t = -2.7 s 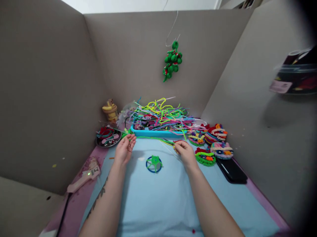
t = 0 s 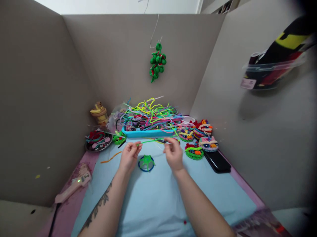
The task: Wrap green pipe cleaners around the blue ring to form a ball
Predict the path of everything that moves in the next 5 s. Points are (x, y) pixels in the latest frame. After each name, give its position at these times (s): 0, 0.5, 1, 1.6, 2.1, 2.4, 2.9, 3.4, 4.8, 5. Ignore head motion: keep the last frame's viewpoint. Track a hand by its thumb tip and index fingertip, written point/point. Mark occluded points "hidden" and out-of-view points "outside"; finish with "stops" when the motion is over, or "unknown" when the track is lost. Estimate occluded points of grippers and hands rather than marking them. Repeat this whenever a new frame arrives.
long green pipe cleaner: (155, 140) (158, 147) (158, 152) (158, 154) (160, 154) (163, 152) (175, 149) (179, 149) stops
blue ring with green woven frame: (146, 163) (146, 163) (148, 164) (143, 146) stops
left hand: (137, 145)/(135, 147) (141, 151)/(140, 146) (149, 161)/(148, 151) (144, 149)/(139, 142) (146, 150)/(140, 143) (146, 150)/(141, 143) stops
right hand: (166, 144)/(166, 138) (159, 147)/(156, 147) (153, 152)/(151, 152) stops

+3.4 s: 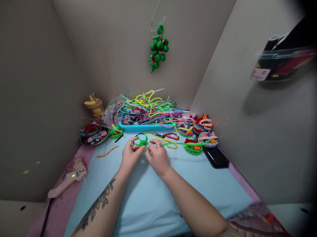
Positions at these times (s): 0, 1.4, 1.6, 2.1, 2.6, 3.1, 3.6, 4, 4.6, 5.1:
long green pipe cleaner: (178, 144) (177, 144) (177, 144) (177, 144) (177, 143) (178, 143) (176, 143) (169, 153) (173, 145) (169, 143)
blue ring with green woven frame: (141, 141) (142, 141) (142, 141) (142, 141) (142, 141) (143, 142) (143, 142) (138, 140) (141, 142) (143, 153)
left hand: (145, 147)/(139, 139) (146, 146)/(139, 140) (146, 147)/(139, 140) (146, 147)/(139, 140) (146, 147)/(140, 140) (146, 148)/(142, 141) (146, 148)/(141, 141) (140, 143)/(134, 139) (143, 145)/(138, 141) (144, 151)/(145, 147)
right hand: (149, 149)/(147, 151) (151, 148)/(148, 150) (151, 148)/(149, 150) (151, 148)/(149, 150) (150, 149)/(148, 151) (150, 149)/(148, 151) (151, 148)/(148, 150) (146, 154)/(140, 149) (150, 143)/(150, 144) (147, 148)/(149, 150)

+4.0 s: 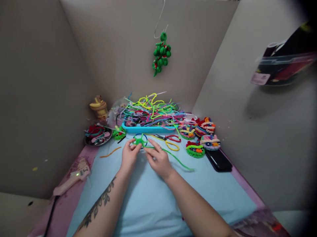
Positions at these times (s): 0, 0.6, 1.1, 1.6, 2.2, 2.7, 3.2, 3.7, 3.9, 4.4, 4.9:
long green pipe cleaner: (171, 154) (175, 146) (171, 145) (172, 144) (173, 131) (171, 135) (184, 150) (180, 141) (182, 147) stops
blue ring with green woven frame: (140, 141) (143, 143) (145, 154) (147, 153) (146, 154) (145, 147) (149, 145) (146, 144) (143, 145) (140, 143) (147, 147)
left hand: (142, 144)/(136, 140) (145, 146)/(140, 142) (147, 152)/(147, 148) (148, 153)/(149, 154) (140, 154)/(141, 150) (139, 145)/(139, 145) (144, 145)/(141, 140) (145, 146)/(143, 141) (144, 146)/(141, 137) (142, 144)/(138, 137) (148, 149)/(145, 143)
right hand: (148, 155)/(143, 150) (152, 144)/(152, 146) (150, 149)/(152, 152) (151, 148)/(152, 149) (157, 149)/(159, 151) (150, 155)/(150, 155) (154, 149)/(153, 150) (154, 149)/(154, 151) (149, 153)/(149, 154) (154, 147)/(152, 148) (154, 146)/(155, 144)

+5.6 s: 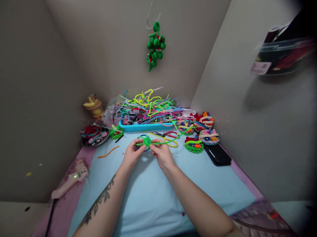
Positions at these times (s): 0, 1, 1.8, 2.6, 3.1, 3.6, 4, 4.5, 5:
long green pipe cleaner: (173, 140) (182, 141) (171, 131) (169, 132) (169, 133) (171, 133) stops
left hand: (146, 146)/(143, 141) (151, 150)/(151, 144) (148, 149)/(141, 138) (149, 149)/(147, 145) (147, 148)/(145, 144) (146, 147)/(146, 143) (146, 148)/(148, 144) (149, 149)/(149, 145) (144, 147)/(144, 139)

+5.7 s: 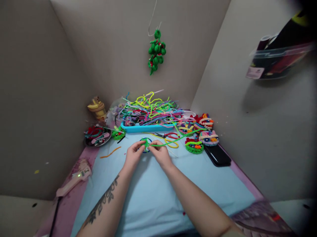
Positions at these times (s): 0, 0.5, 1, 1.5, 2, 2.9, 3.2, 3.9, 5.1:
long green pipe cleaner: (177, 140) (166, 136) (166, 135) (164, 138) (162, 136) (160, 137) (163, 142) (153, 135) (151, 165)
left hand: (145, 146)/(146, 142) (149, 149)/(148, 145) (149, 148)/(148, 145) (142, 149)/(142, 144) (141, 147)/(140, 142) (147, 152)/(148, 148) (147, 150)/(147, 146) (145, 146)/(143, 141) (148, 147)/(147, 143)
right hand: (149, 147)/(150, 146) (152, 144)/(152, 144) (154, 142)/(154, 145) (170, 137)/(166, 131) (163, 138)/(161, 138) (155, 145)/(159, 144) (151, 147)/(155, 145) (148, 152)/(144, 153) (151, 146)/(151, 146)

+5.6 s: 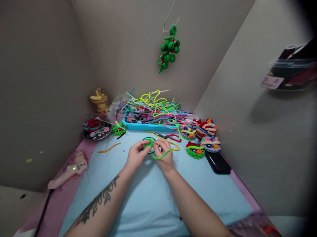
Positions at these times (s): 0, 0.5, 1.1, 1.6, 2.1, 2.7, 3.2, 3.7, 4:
long green pipe cleaner: (158, 158) (162, 153) (165, 138) (163, 138) (147, 133) (154, 130) (150, 127) (148, 130) (146, 131)
left hand: (151, 148)/(150, 143) (147, 145)/(146, 140) (145, 143)/(143, 141) (149, 146)/(148, 143) (150, 147)/(149, 144) (150, 148)/(149, 145) (150, 149)/(150, 143) (149, 146)/(148, 141) (151, 149)/(150, 145)

